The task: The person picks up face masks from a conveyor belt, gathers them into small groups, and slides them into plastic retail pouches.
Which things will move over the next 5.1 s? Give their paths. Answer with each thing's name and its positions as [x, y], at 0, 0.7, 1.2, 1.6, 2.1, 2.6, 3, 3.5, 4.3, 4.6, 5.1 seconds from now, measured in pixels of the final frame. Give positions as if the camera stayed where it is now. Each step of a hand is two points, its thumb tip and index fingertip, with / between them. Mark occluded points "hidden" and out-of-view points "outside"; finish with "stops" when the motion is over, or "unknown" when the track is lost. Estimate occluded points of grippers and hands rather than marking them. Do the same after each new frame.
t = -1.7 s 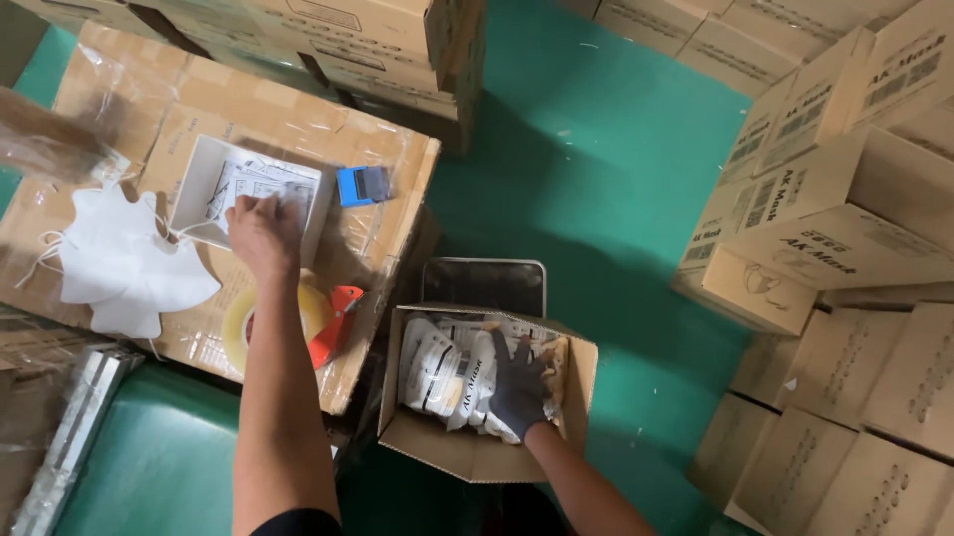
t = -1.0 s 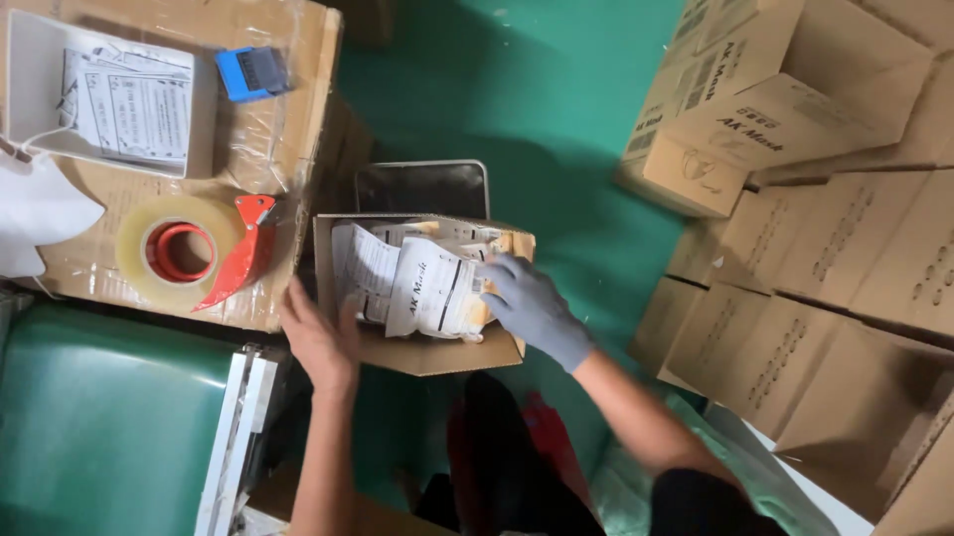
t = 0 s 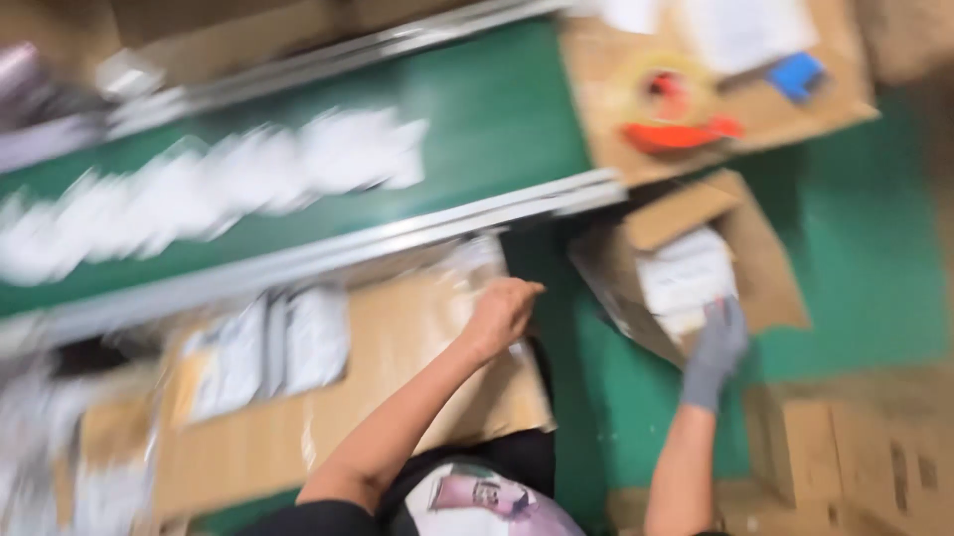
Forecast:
open cardboard carton: [689, 275] [636, 201] stops
stack of white face masks: [350, 149] [350, 149] [350, 149] [254, 189] [235, 212] [305, 147] [220, 250] [175, 255] [224, 283] [236, 304] [197, 386]
AK Mask plastic pouch: [227, 362] [227, 362] [227, 362] [227, 362] [227, 362] [227, 362] [227, 362] [227, 362] [194, 419] [189, 405] [148, 440]
left hand: [532, 305]/[543, 284] [223, 479]/[221, 479] [142, 355]/[138, 350] [205, 219]/[181, 214] [200, 263]/[190, 255] [155, 253]/[152, 261] [194, 282]/[152, 255] [141, 295]/[60, 276] [240, 382]/[238, 377] [230, 371]/[225, 369] [205, 404]/[190, 398]
right hand: [715, 305]/[727, 295] [356, 402]/[352, 381] [372, 181]/[381, 163] [223, 177]/[253, 137] [185, 217]/[201, 197] [237, 169]/[245, 119] [182, 252]/[155, 190] [177, 259]/[155, 210] [194, 300]/[202, 269] [209, 323]/[220, 293] [189, 386]/[190, 374]

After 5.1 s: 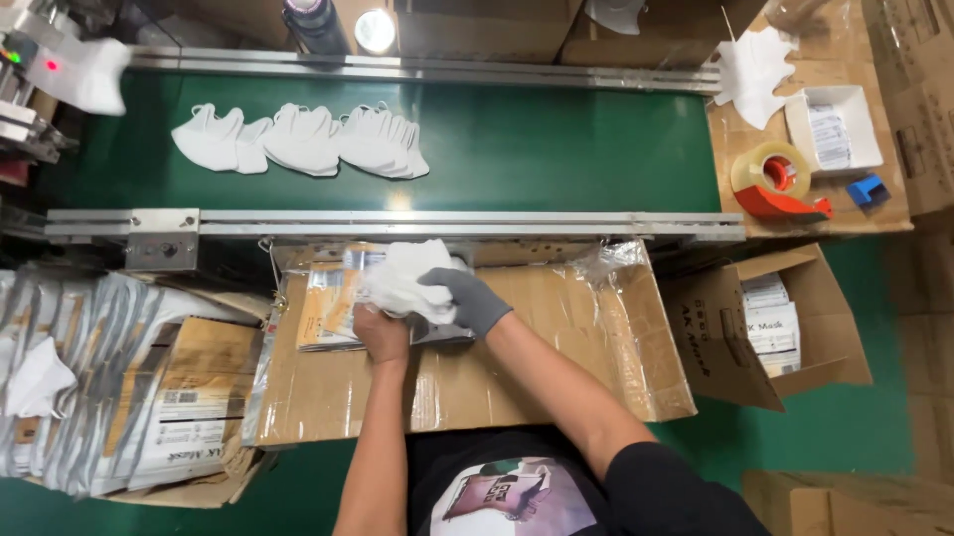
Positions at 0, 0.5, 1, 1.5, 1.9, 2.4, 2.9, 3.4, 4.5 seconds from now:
stack of white face masks: [405, 281] [454, 263] [491, 166] [547, 164] [583, 172] hidden hidden hidden hidden
AK Mask plastic pouch: [343, 304] [402, 249] [541, 163] [584, 175] [609, 179] [530, 138] [475, 260] [463, 243] [500, 303]
left hand: [397, 301]/[391, 288] [463, 264]/[456, 265] [420, 285]/[450, 281] [521, 171]/[502, 162] [591, 150]/[559, 149] [525, 200]/[512, 180] [500, 317]/[488, 275] [497, 307]/[481, 271] [515, 284]/[504, 286]
right hand: [423, 277]/[410, 269] [455, 260]/[457, 245] [471, 251]/[461, 227] [594, 171]/[621, 161] [617, 163]/[637, 149] [582, 200]/[605, 181] [547, 303]/[545, 256] [493, 323]/[488, 294] [511, 293]/[512, 290]

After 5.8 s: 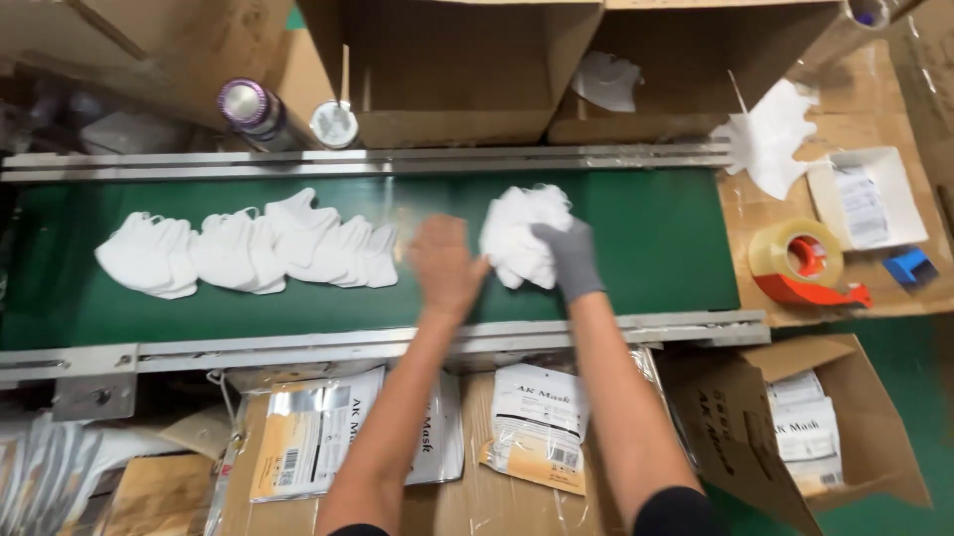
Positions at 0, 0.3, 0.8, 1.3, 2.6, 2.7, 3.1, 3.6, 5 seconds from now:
stack of white face masks: [525, 235] [461, 249] [498, 239] [388, 281] [394, 373] [399, 379] [351, 431] [357, 408] hidden
AK Mask plastic pouch: [313, 436] [313, 436] [313, 436] [313, 436] [280, 449] [280, 444] [269, 487] [318, 420] [411, 443]
left hand: [488, 258]/[460, 223] [394, 258]/[386, 243] [340, 247]/[324, 246] [390, 302]/[363, 271] [342, 411]/[342, 413] [339, 422]/[334, 419] [334, 452]/[312, 442] [403, 446]/[396, 453] [420, 503]/[417, 482]
right hand: [535, 229]/[538, 214] [470, 234]/[465, 218] [478, 240]/[480, 220] [407, 283]/[397, 233] [410, 375]/[411, 334] [413, 377]/[412, 345] [380, 414]/[373, 406] [397, 432]/[407, 421] [423, 461]/[415, 439]

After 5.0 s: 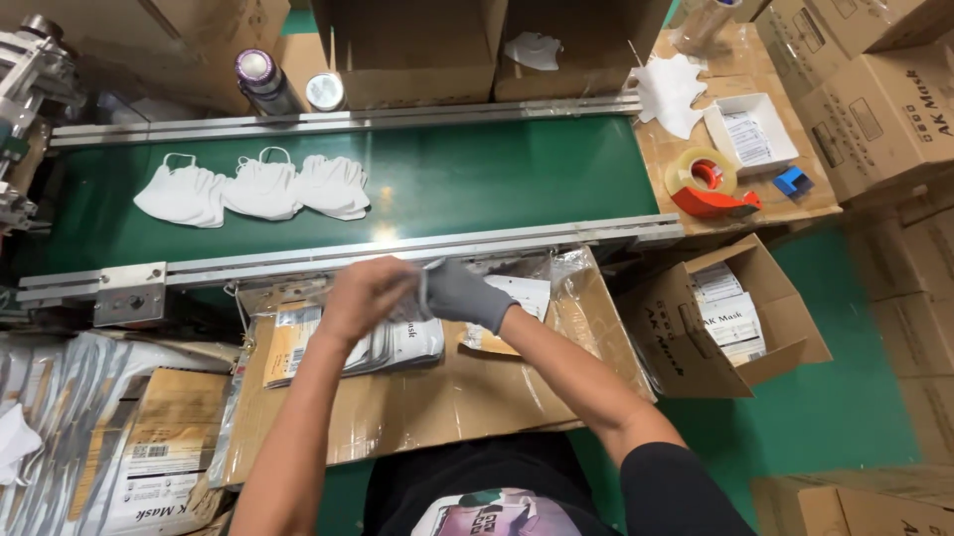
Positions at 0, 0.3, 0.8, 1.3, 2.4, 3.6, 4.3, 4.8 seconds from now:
AK Mask plastic pouch: [402, 298] [410, 313] [412, 313] [498, 348] stops
stack of white face masks: [332, 186] [332, 186] [332, 186] [332, 186] [372, 147] [364, 164] [368, 176] [371, 212]
left hand: [410, 287]/[407, 269] [383, 269]/[385, 268] [376, 250]/[371, 263] [363, 268]/[360, 265] [355, 196]/[355, 193] [370, 220]/[344, 190] [367, 226]/[353, 195] [350, 340]/[345, 339]
right hand: [412, 296]/[405, 277] [414, 290]/[425, 271] [452, 313]/[456, 318] [455, 206]/[481, 209] [392, 162]/[394, 158] [386, 206]/[381, 176] [380, 205]/[381, 174] [398, 232]/[402, 223]

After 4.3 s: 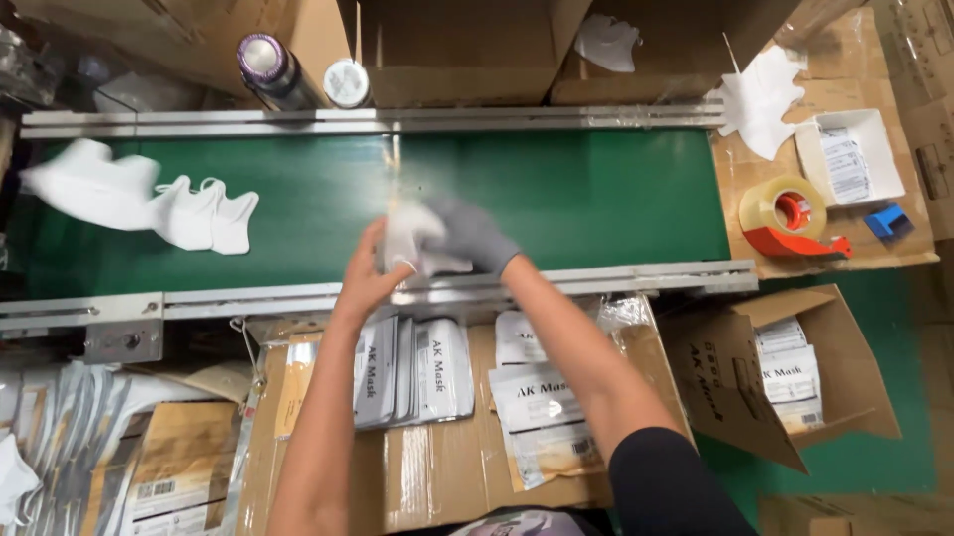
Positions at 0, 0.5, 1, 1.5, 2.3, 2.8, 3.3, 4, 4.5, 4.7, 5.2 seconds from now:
stack of white face masks: [417, 241] [426, 298] [409, 334] [358, 392] [361, 397] [368, 395] [362, 412] [404, 364] [420, 403] [420, 396] hidden
AK Mask plastic pouch: [343, 380] [313, 391] [314, 383] [310, 401] [312, 395] [317, 391] [323, 391] [325, 400] [377, 380] [367, 383] [390, 329]
left hand: [404, 265]/[387, 224] [377, 371]/[371, 366] [364, 354]/[365, 354] [383, 379]/[367, 365] [389, 381]/[378, 360] [385, 374]/[379, 369] [390, 384]/[385, 361] [403, 398]/[386, 392] [385, 382]/[381, 388] [408, 375]/[405, 379] [419, 383]/[422, 350]
right hand: [420, 241]/[422, 200] [444, 285]/[445, 264] [437, 313]/[439, 291] [383, 368]/[375, 365] [389, 370]/[380, 372] [395, 375]/[394, 371] [389, 382]/[382, 378] [425, 343]/[434, 338] [440, 362]/[440, 348] [426, 366]/[442, 337] [420, 359]/[420, 340]

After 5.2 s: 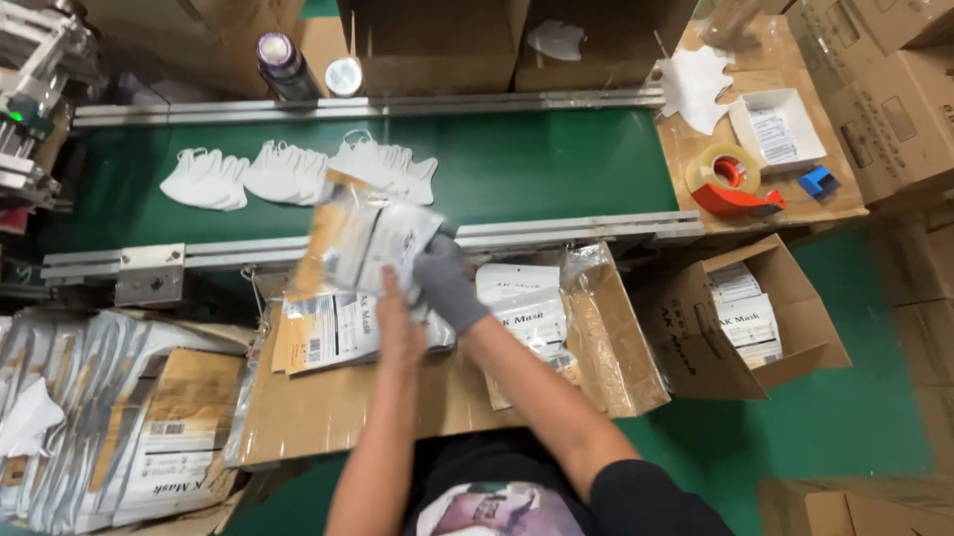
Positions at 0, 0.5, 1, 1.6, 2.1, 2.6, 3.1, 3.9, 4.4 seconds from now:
AK Mask plastic pouch: [368, 243] [390, 301] [401, 298] [565, 240] [484, 253] stops
stack of white face masks: [383, 167] [383, 167] [383, 167] [383, 167] [383, 167] [451, 138] [422, 143] [340, 143] [341, 184]
left hand: [388, 271]/[393, 258] [368, 263]/[368, 257] [393, 250]/[380, 261] [487, 353]/[462, 319] [414, 286]/[411, 281] [373, 177]/[364, 176] [295, 167]/[275, 167] [352, 174]/[344, 170] [343, 188]/[329, 183]
right hand: [395, 279]/[395, 265] [404, 279]/[407, 271] [391, 270]/[394, 265] [590, 252]/[590, 232] [513, 209]/[529, 223] [465, 149]/[468, 140] [439, 151]/[436, 141] [356, 156]/[358, 142] [373, 189]/[377, 153]

